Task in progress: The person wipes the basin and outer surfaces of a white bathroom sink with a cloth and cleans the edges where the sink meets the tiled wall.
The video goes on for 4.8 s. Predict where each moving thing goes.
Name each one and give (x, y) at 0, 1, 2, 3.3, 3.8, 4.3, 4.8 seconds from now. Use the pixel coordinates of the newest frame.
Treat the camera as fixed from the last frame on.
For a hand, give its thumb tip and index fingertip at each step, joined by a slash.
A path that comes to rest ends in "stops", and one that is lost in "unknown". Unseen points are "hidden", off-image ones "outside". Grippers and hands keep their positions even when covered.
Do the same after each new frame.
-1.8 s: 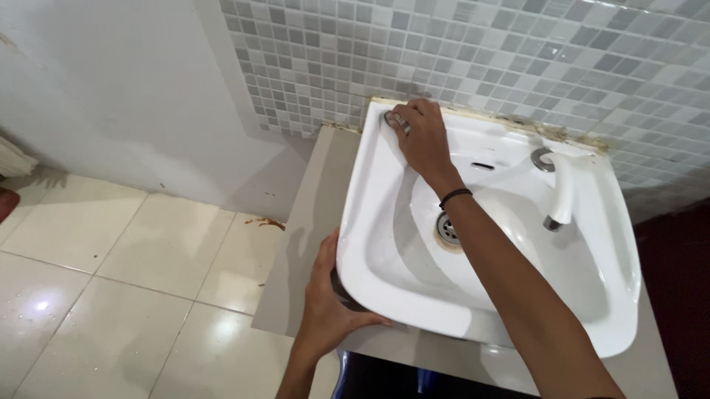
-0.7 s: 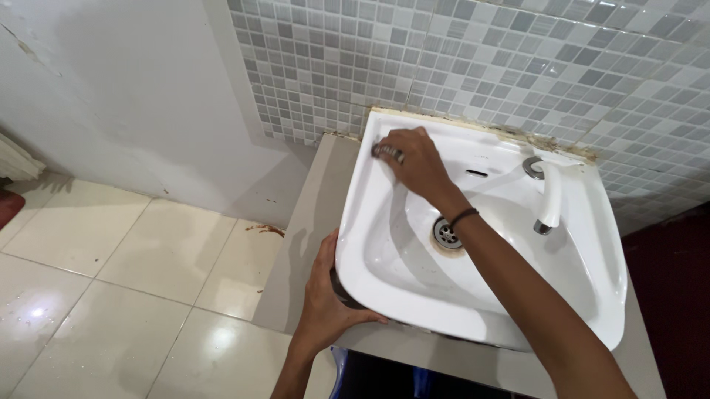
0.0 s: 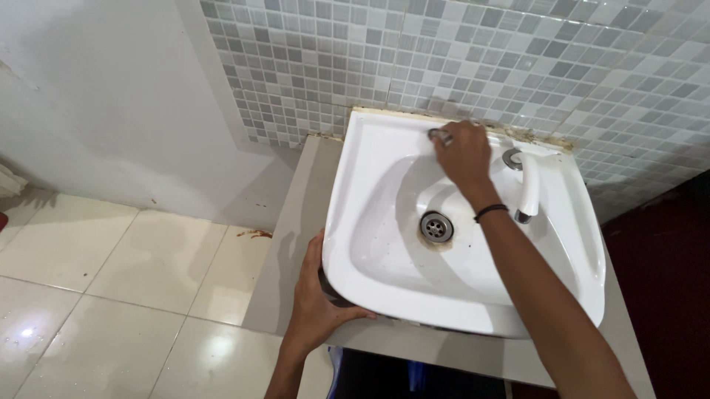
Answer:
brown checkered cloth: (440, 136) (380, 131) (379, 125) (384, 132) (371, 145) (371, 150) (387, 167)
right hand: (435, 138)/(442, 131) (379, 137)/(381, 128) (380, 127)/(383, 119) (382, 135)/(382, 125) (366, 150)/(364, 141) (370, 151)/(367, 141) (384, 172)/(378, 162)

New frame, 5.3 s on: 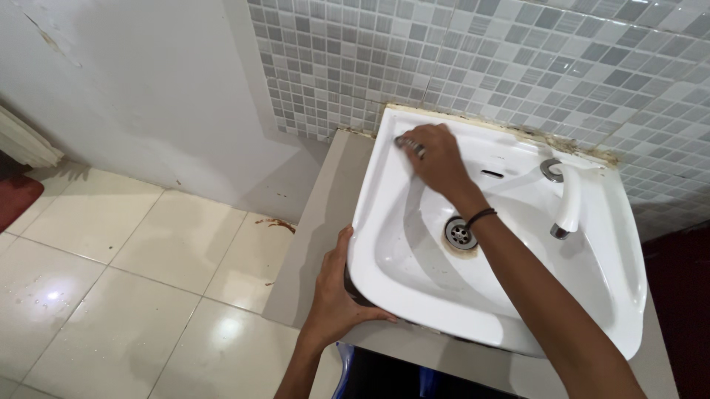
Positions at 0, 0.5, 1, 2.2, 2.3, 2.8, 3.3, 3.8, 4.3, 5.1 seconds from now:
brown checkered cloth: (410, 145) (404, 136) (395, 178) (451, 348) (434, 332) (484, 350) (536, 345) (569, 362) (595, 379) (574, 236)
left hand: (398, 324)/(348, 226) (397, 321)/(347, 224) (397, 323)/(345, 226) (366, 310)/(347, 236) (366, 305)/(350, 237) (365, 291)/(353, 245) (369, 283)/(354, 245) (430, 312)/(437, 296) (514, 335)/(512, 319) (508, 337)/(506, 322)
right hand: (406, 147)/(405, 138) (399, 140)/(399, 131) (389, 180)/(385, 173) (437, 363)/(422, 345) (422, 347)/(412, 329) (466, 366)/(471, 335) (529, 350)/(549, 326) (559, 364)/(572, 338) (582, 372)/(593, 349) (562, 242)/(561, 236)

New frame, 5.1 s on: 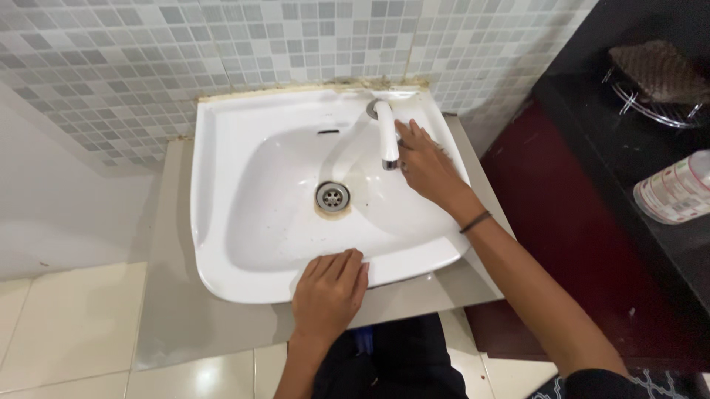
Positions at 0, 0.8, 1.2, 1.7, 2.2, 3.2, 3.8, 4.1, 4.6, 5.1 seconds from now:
brown checkered cloth: (408, 153) (449, 226) (433, 165) (421, 100) (437, 127) (433, 114) (438, 124) (453, 162) (452, 157) (419, 100)
right hand: (402, 162)/(399, 157) (443, 237)/(435, 206) (435, 170)/(445, 138) (422, 99)/(432, 104) (437, 134)/(439, 137) (420, 115)/(431, 127) (427, 128)/(427, 130) (446, 169)/(448, 177) (442, 159)/(443, 168) (418, 111)/(435, 93)

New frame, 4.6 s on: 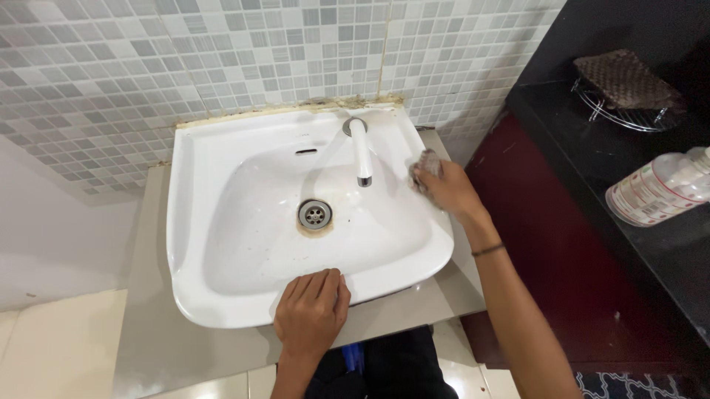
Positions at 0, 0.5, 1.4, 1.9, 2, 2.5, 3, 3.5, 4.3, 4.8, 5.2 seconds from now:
brown checkered cloth: (427, 170) (394, 116) (362, 108) (341, 143) (343, 152) (342, 151) (348, 107) (366, 148) (347, 117) (372, 136) (363, 140)
right hand: (418, 173)/(420, 181) (394, 127)/(409, 108) (351, 103)/(349, 113) (357, 143)/(352, 140) (355, 153)/(353, 146) (352, 171)/(350, 143) (347, 112)/(350, 117) (354, 150)/(356, 161) (358, 131)/(362, 125) (358, 129)/(366, 148) (378, 151)/(379, 136)

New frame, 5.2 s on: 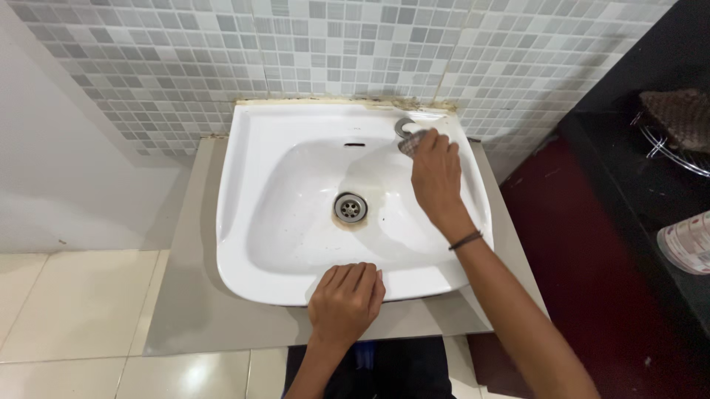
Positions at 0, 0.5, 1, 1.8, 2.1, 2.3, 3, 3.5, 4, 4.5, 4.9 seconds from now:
brown checkered cloth: (413, 143) (388, 110) (381, 176) (417, 263) (429, 264) (422, 263) (473, 244) (461, 252) (464, 250) (459, 251) (458, 253)
left hand: (376, 272)/(369, 271) (376, 274)/(370, 271) (377, 271)/(370, 268) (421, 312)/(423, 275) (425, 303)/(429, 266) (420, 304)/(424, 268) (469, 263)/(466, 232) (408, 147)/(414, 117) (405, 132)/(418, 112) (415, 131)/(424, 112) (414, 133)/(425, 115)
right hand: (426, 156)/(430, 142) (396, 126)/(396, 130) (376, 176)/(384, 158) (429, 305)/(425, 278) (434, 296)/(435, 266) (430, 299)/(429, 271) (480, 257)/(471, 236) (450, 272)/(462, 247) (456, 271)/(463, 249) stops

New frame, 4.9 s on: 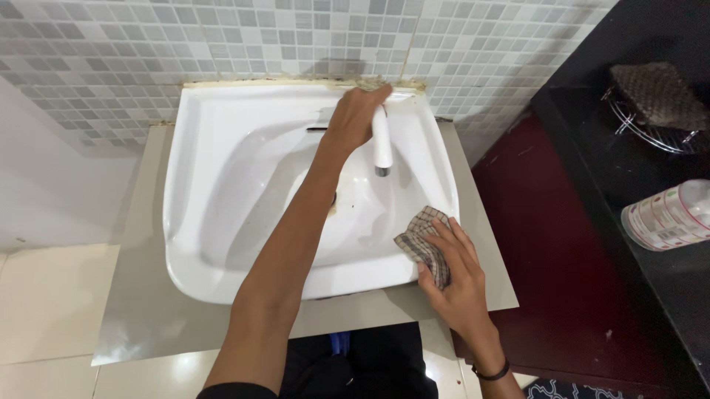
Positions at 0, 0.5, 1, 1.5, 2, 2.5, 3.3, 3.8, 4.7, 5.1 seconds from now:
brown checkered cloth: (425, 241) (427, 240) (427, 240) (425, 240) (410, 235) (364, 259) (331, 259) (336, 247) (296, 265) (313, 254)
left hand: (380, 113)/(391, 94) (369, 113)/(376, 104) (377, 118)/(381, 97) (372, 111)/(374, 100) (340, 131)/(343, 111) (364, 263)/(362, 228) (330, 270)/(325, 253) (339, 266)/(338, 241) (292, 297)/(292, 259) (313, 301)/(311, 266)
right hand: (421, 264)/(426, 239) (423, 263)/(428, 236) (423, 264)/(427, 237) (426, 264)/(422, 239) (407, 246)/(407, 240) (362, 280)/(369, 259) (340, 273)/(336, 249) (353, 268)/(349, 247) (313, 286)/(300, 257) (338, 295)/(323, 267)

